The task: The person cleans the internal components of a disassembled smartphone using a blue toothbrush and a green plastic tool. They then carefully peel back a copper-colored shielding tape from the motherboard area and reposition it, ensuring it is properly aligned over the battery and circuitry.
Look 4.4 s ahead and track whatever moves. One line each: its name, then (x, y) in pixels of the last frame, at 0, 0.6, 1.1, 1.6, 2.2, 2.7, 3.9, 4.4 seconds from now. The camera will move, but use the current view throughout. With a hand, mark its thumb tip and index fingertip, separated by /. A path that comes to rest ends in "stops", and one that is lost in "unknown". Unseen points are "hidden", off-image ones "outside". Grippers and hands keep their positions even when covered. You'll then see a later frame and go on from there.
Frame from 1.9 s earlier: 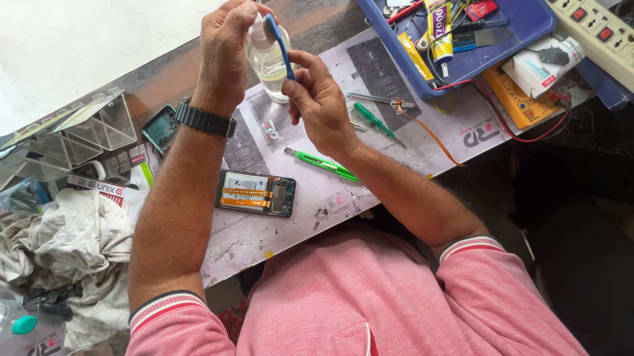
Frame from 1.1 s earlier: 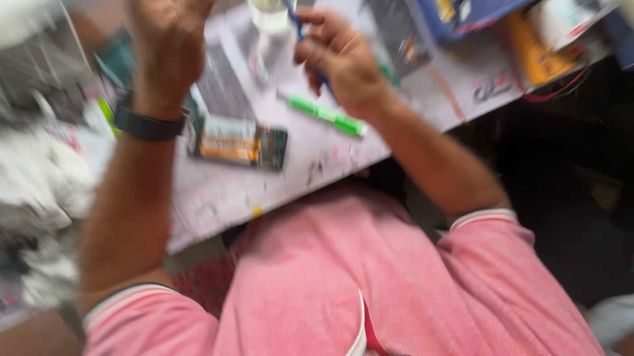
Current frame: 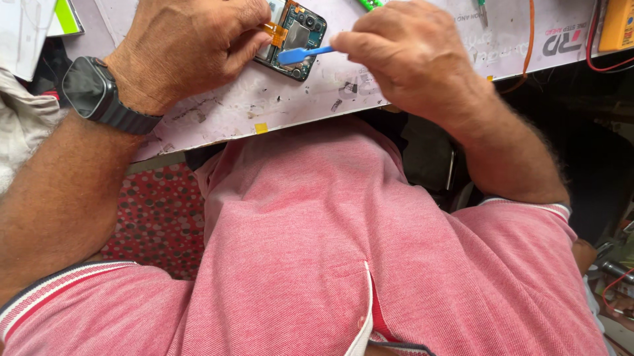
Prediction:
blue toothbrush: (327, 49) (319, 41) (327, 35) (332, 41) (322, 60) (330, 45) (338, 33) (343, 35)
opened smartphone with exposed battery and circuit board: (272, 33) (272, 32) (277, 29) (281, 33) (285, 33) (284, 34) (284, 40) (288, 42)
left hand: (266, 41)/(259, 28) (266, 39)/(257, 32) (268, 36)/(261, 29) (270, 39)/(265, 30) (271, 38)/(265, 32) (269, 38)/(265, 32) (271, 46)/(265, 38) (272, 45)/(267, 39)
right hand: (359, 52)/(343, 45) (354, 48)/(334, 41) (357, 44)/(340, 40) (362, 50)/(346, 44) (358, 54)/(340, 52) (365, 56)/(345, 50) (367, 41)/(352, 35) (367, 37)/(357, 34)

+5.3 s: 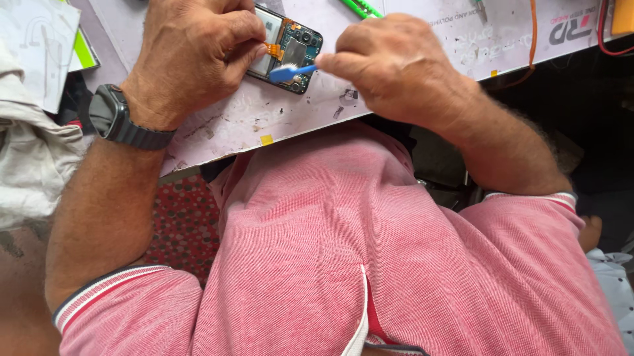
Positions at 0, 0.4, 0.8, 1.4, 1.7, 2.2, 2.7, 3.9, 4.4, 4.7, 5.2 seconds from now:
blue toothbrush: (313, 67) (317, 66) (322, 62) (313, 70) (320, 57) (329, 40) (326, 46) (344, 69) (343, 82) (352, 64) hidden
opened smartphone with exposed battery and circuit board: (271, 47) (272, 50) (270, 55) (272, 51) (273, 51) (274, 56) (274, 57) (275, 57) (274, 54) (272, 64) (259, 61)
left hand: (258, 49)/(253, 43) (258, 54)/(254, 45) (259, 57)/(253, 51) (262, 54)/(254, 47) (260, 56)/(256, 48) (262, 59)/(256, 52) (263, 61)/(255, 55) (262, 61)/(256, 54) (260, 58)/(255, 51) (256, 68)/(252, 60) (248, 87)/(259, 34)
right hand: (344, 67)/(327, 66) (353, 64)/(334, 62) (349, 70)/(331, 66) (344, 69)/(327, 67) (350, 59)/(336, 57) (363, 46)/(345, 43) (355, 49)/(340, 48) (372, 73)/(360, 69) (368, 87)/(357, 80) (379, 69)/(370, 62) unknown

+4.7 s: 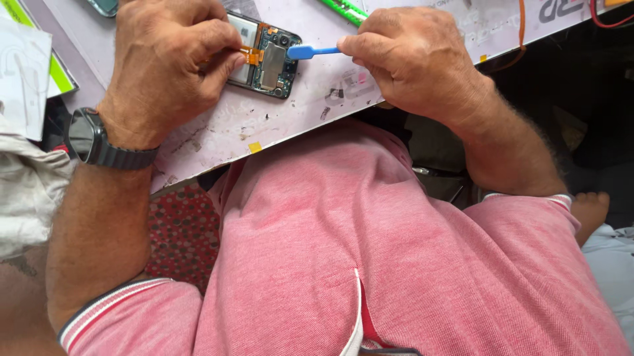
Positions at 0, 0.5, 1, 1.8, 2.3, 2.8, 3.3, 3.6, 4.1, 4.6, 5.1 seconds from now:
blue toothbrush: (335, 50) hidden hidden outside stops
opened smartphone with exposed battery and circuit board: (250, 55) (235, 54) (228, 52) (266, 20) (268, 60) (267, 59) (271, 61) (269, 65) (266, 69) stops
left hand: (233, 61)/(227, 52) (226, 81)/(231, 24) (202, 73)/(228, 11) (264, 72)/outside (272, 59)/(264, 22) (269, 63)/(261, 29) (268, 65)/(260, 31) (263, 68)/(256, 36) (260, 64)/(257, 49) (258, 62)/(253, 49) (258, 55)/(249, 45)

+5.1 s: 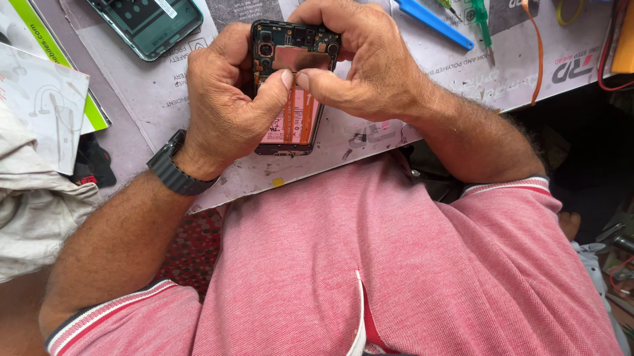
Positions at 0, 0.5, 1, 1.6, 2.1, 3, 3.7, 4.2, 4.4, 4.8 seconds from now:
opened smartphone with exposed battery and circuit board: (291, 88) (290, 90) (288, 82) stops
left hand: (285, 70)/(276, 59) (281, 72)/(274, 62) (279, 61)/(275, 44) (282, 55)/(271, 48) (278, 53)/(269, 50) (272, 70)/(271, 43) (280, 74)/(272, 48) (280, 71)/(274, 44) (273, 79)/(272, 42) (279, 73)/(273, 43)
right hand: (306, 74)/(296, 40) (305, 74)/(295, 42) (302, 58)/(289, 24) (302, 53)/(287, 18) (291, 55)/(285, 19) (306, 53)/(289, 18) (310, 74)/(293, 25) (291, 110)/outside (290, 97)/outside (293, 88)/(292, 5)

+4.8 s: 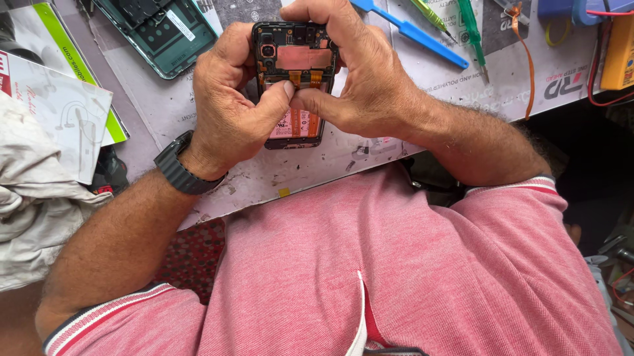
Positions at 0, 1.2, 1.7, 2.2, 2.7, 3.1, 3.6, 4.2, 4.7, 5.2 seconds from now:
opened smartphone with exposed battery and circuit board: (294, 86) (294, 91) (293, 93) (294, 94) (294, 96) (294, 97) (295, 99) (296, 98) (294, 98) (305, 97)
left hand: (285, 82)/(280, 54) (284, 84)/(282, 56) (285, 78)/(282, 65) (285, 80)/(282, 70) (285, 81)/(280, 71) (283, 82)/(280, 68) (282, 91)/(280, 70) (285, 88)/(279, 73) (286, 85)/(282, 70) (295, 76)/(297, 59)
right hand: (299, 96)/(298, 19) (308, 77)/(298, 31) (308, 79)/(298, 37) (310, 78)/(298, 39) (309, 80)/(296, 41) (310, 87)/(296, 42) (305, 104)/(297, 44) (307, 95)/(299, 44) (312, 89)/(300, 43) (315, 74)/(303, 34)

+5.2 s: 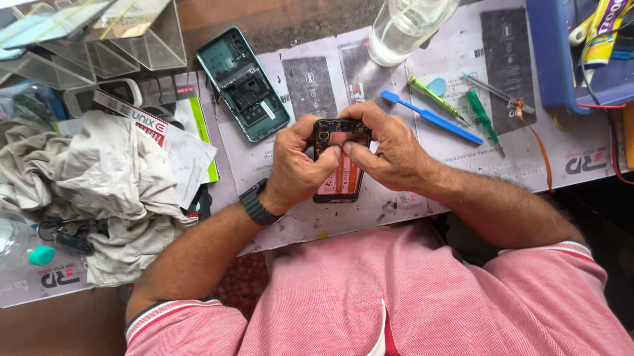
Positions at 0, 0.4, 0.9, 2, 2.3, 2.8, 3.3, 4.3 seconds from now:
left hand: (334, 146)/(336, 135) (336, 147)/(336, 138) (328, 147)/(327, 139) (325, 157)/(324, 146) (328, 155)/(325, 147) (328, 154)/(325, 148) (329, 155)/(325, 148) (327, 166)/(324, 147)
right hand: (348, 146)/(341, 121) (349, 148)/(343, 121) (350, 147)/(339, 123) (345, 154)/(339, 129) (344, 157)/(338, 131) (343, 158)/(338, 132) (346, 159)/(338, 132) (340, 174)/(335, 134)

